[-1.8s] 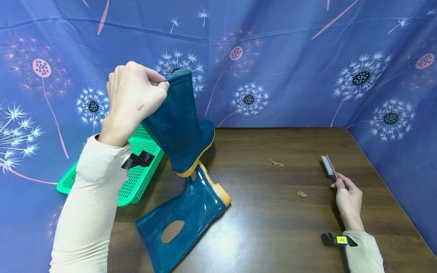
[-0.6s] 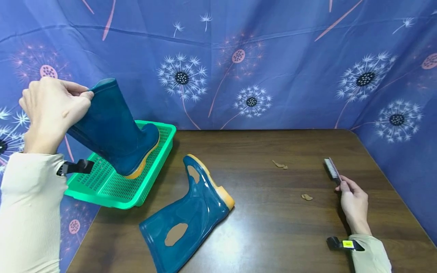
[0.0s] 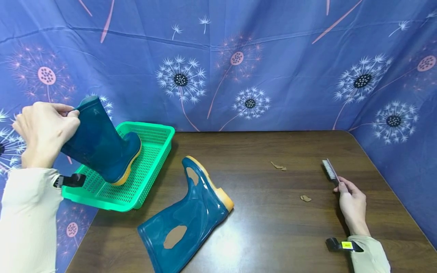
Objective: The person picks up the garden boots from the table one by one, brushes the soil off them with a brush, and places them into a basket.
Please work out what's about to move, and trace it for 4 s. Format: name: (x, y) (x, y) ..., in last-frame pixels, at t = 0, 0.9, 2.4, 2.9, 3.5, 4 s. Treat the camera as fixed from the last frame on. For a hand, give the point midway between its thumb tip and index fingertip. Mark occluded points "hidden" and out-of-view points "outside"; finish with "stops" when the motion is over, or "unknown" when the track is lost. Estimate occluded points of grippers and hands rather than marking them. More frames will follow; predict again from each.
teal rubber boot with yellow sole: (102, 146) (103, 156) (89, 156) stops
teal rubber boot with yellow sole: (189, 219) (189, 219) (189, 219) (189, 218) (193, 214) (205, 199)
pink brush with white bristles: (332, 172) (333, 171) (305, 166) (277, 172) (263, 179) (261, 179)
left hand: (72, 107) (68, 128) (157, 191) (163, 215) (156, 218) (172, 188)
right hand: (349, 181) (349, 180) (322, 176) (293, 182) (279, 188) (278, 189)

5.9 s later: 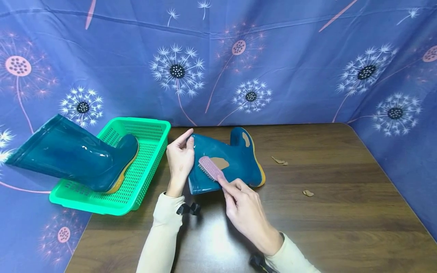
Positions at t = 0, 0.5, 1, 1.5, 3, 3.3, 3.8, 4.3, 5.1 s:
pink brush with white bristles: (213, 171) (224, 163) (229, 163) (227, 163) (220, 168) (231, 165) (231, 164) (233, 165) (229, 168)
right hand: (225, 185) (235, 180) (237, 180) (237, 179) (236, 180) (241, 177) (241, 177) (245, 177) (245, 179)

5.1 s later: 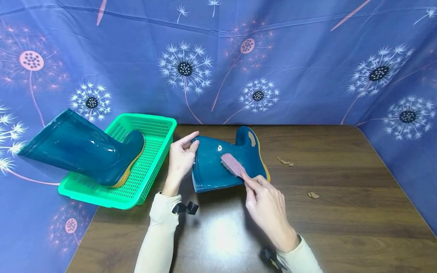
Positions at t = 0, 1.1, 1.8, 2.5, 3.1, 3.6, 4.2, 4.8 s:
teal rubber boot with yellow sole: (229, 162) (227, 163) (227, 164) (222, 165) stops
pink brush with white bristles: (234, 167) (244, 167) (238, 164) (247, 168) (252, 165) (258, 161) (246, 163) (251, 165)
left hand: (202, 136) (199, 137) (198, 137) (192, 138) stops
right hand: (250, 179) (255, 180) (253, 179) (257, 180) (261, 179) (266, 176) (261, 177) (266, 177)

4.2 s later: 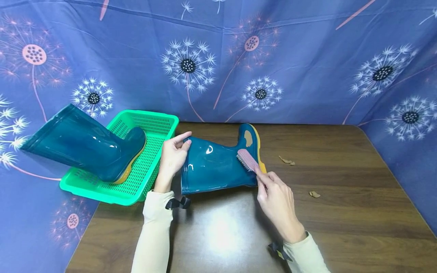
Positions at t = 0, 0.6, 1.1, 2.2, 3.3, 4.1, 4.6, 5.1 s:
pink brush with white bristles: (249, 162) (254, 163) (258, 163) (263, 165) (251, 147) (257, 146) stops
right hand: (264, 175) (268, 175) (271, 174) (273, 178) (263, 157) (268, 159) (269, 158) (271, 155)

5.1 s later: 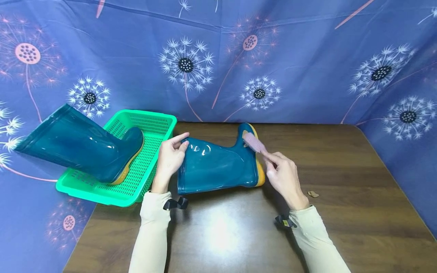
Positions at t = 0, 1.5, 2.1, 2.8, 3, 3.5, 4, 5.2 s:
pink brush with white bristles: (255, 144) (265, 139) (263, 137) (253, 137) (248, 141) (254, 139) (260, 138) (263, 136)
right hand: (270, 155) (274, 148) (271, 146) (264, 145) (260, 148) (264, 147) (268, 147) (270, 146)

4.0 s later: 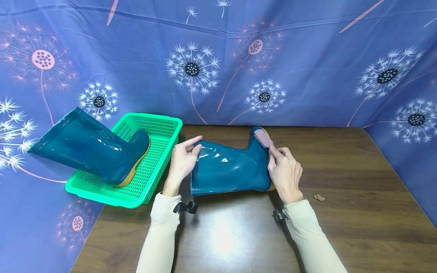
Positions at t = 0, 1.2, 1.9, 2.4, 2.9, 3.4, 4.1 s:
teal rubber boot with yellow sole: (232, 167) (229, 168) (229, 169) (229, 169) (234, 170) (235, 161) (240, 164)
pink brush with white bristles: (265, 140) (269, 139) (270, 144) (270, 144) (329, 145) (344, 158) (347, 160)
left hand: (204, 140) (203, 137) (201, 137) (202, 137) (208, 133) (228, 118) (244, 140)
right hand: (273, 149) (276, 149) (277, 151) (277, 151) (341, 156) (357, 169) (360, 171)

